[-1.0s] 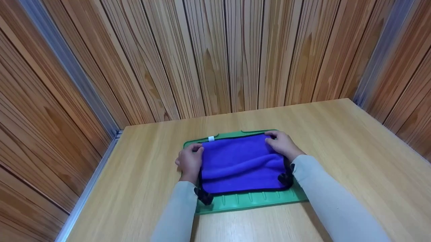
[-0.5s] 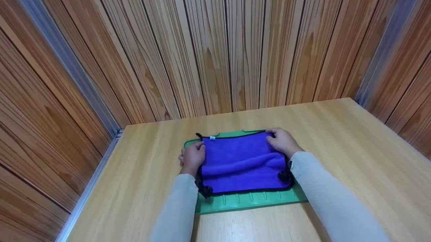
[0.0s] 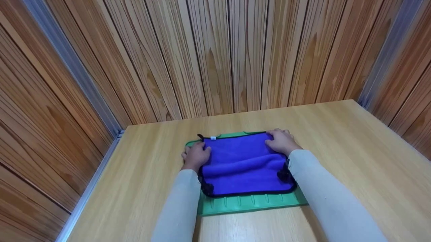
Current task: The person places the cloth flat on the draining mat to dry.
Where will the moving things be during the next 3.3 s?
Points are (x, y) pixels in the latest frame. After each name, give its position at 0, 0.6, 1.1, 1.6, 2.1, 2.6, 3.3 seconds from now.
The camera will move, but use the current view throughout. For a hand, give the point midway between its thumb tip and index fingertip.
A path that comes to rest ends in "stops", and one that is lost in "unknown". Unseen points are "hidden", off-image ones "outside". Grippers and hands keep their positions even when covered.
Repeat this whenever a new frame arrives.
left hand: (210, 145) (208, 144) (205, 144) (204, 156) (206, 168) (205, 177) (209, 185)
right hand: (270, 136) (265, 137) (269, 135) (279, 144) (288, 160) (288, 167) (287, 174)

